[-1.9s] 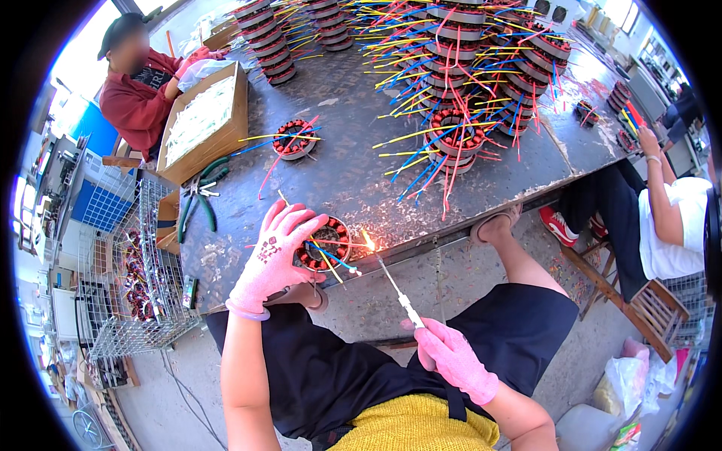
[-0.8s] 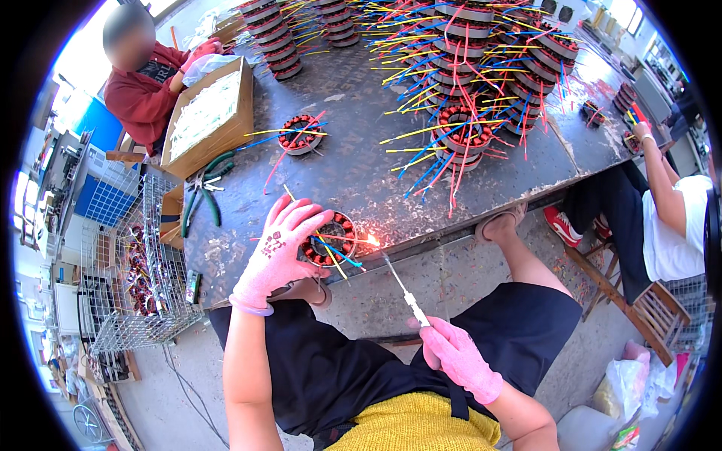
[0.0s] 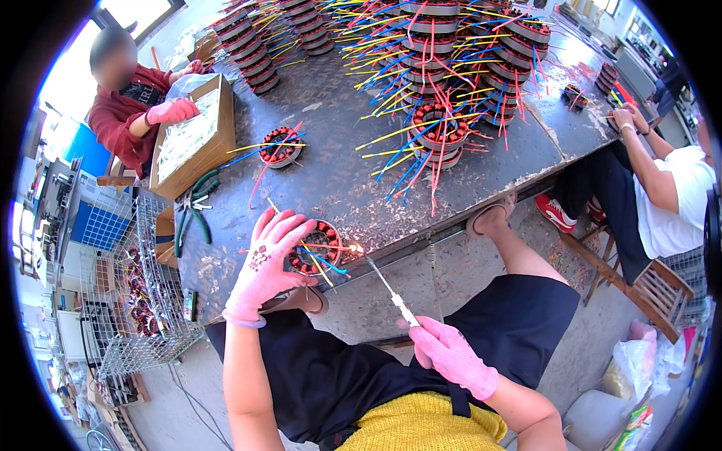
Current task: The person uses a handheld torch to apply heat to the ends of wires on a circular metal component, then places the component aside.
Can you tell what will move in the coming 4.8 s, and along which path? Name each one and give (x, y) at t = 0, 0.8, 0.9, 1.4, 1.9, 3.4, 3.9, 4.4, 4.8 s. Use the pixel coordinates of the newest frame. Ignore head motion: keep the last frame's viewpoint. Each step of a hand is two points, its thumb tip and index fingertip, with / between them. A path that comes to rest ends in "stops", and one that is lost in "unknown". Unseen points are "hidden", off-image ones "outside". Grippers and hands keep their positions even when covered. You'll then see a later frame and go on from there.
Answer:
handheld gas torch with thin nozzle: (405, 311) (403, 311) (403, 312) (403, 312) (403, 310) (423, 308) (448, 298) stops
copper-wound stator ring with colored wires: (315, 248) (314, 247) (314, 247) (313, 247) (314, 247) (317, 249) (305, 244) (293, 244) (287, 241)
left hand: (310, 282)/(314, 223) (307, 282)/(313, 223) (307, 282)/(313, 223) (310, 282)/(313, 222) (310, 281)/(313, 223) (320, 279)/(314, 229) (314, 265)/(282, 237) (310, 266)/(271, 237) (310, 266)/(262, 219)
right hand: (414, 330)/(399, 328) (413, 330)/(397, 327) (413, 331)/(398, 327) (412, 330)/(397, 327) (412, 330)/(397, 326) (431, 329)/(415, 322) (456, 315)/(437, 313) stops

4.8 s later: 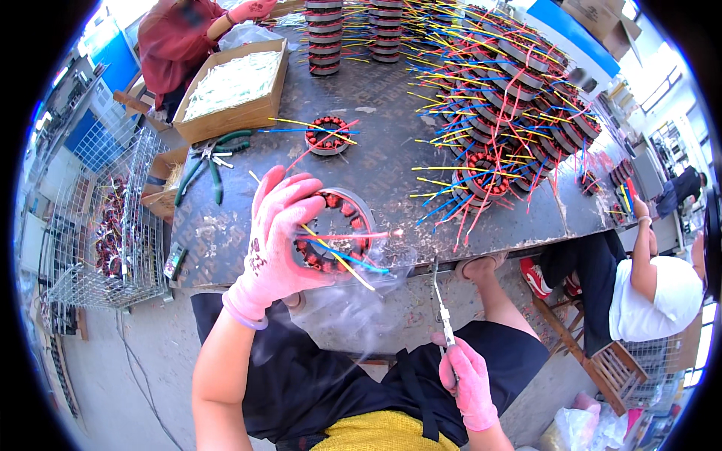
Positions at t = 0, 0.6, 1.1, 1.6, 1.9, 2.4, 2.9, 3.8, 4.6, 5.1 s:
handheld gas torch with thin nozzle: (448, 327) (448, 326) (445, 326) (427, 334) (406, 339) stops
left hand: (341, 263)/(324, 202) (342, 270)/(317, 192) (343, 272)/(318, 199) (337, 280)/(331, 217) (333, 280)/(335, 223) stops
right hand: (454, 346)/(434, 339) (455, 345)/(435, 339) (452, 345)/(433, 339) (431, 356)/(416, 346) (412, 360)/(396, 351) stops

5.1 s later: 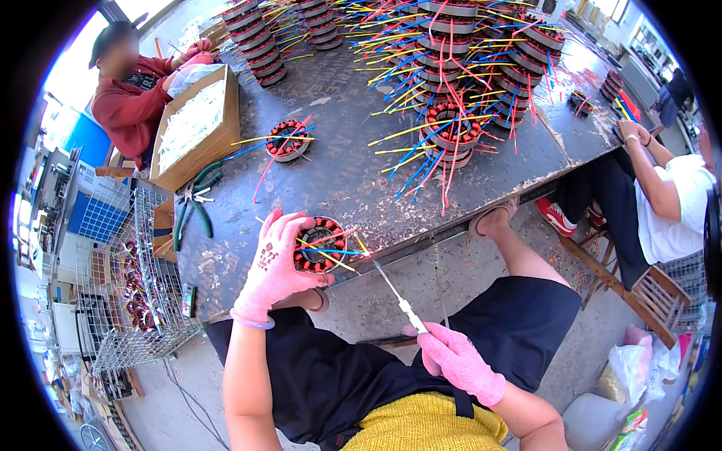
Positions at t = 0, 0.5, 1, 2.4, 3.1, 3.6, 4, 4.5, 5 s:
handheld gas torch with thin nozzle: (412, 316) (439, 309) (478, 298) (494, 297) (519, 300) (449, 314) (420, 320) (411, 320) (409, 320)
copper-wound stator ring with colored wires: (319, 245) (297, 223) (277, 132) stops
copper-wound stator ring with colored wires: (452, 126) (452, 126) (452, 126) (452, 126) (445, 115) (317, 228) stops
left hand: (325, 280)/(311, 223) (313, 259)/(290, 205) (288, 143)/(263, 120) (305, 124)/(291, 101) (452, 150)/(409, 85) (334, 261)/(308, 197) (326, 268)/(309, 203) stops
right hand: (421, 338)/(407, 333) (448, 332)/(430, 324) (483, 316)/(478, 336) (498, 320)/(479, 313) (524, 324)/(502, 310) (458, 338)/(440, 328) (430, 340)/(415, 334) (420, 339)/(407, 336) (419, 339)/(405, 335)

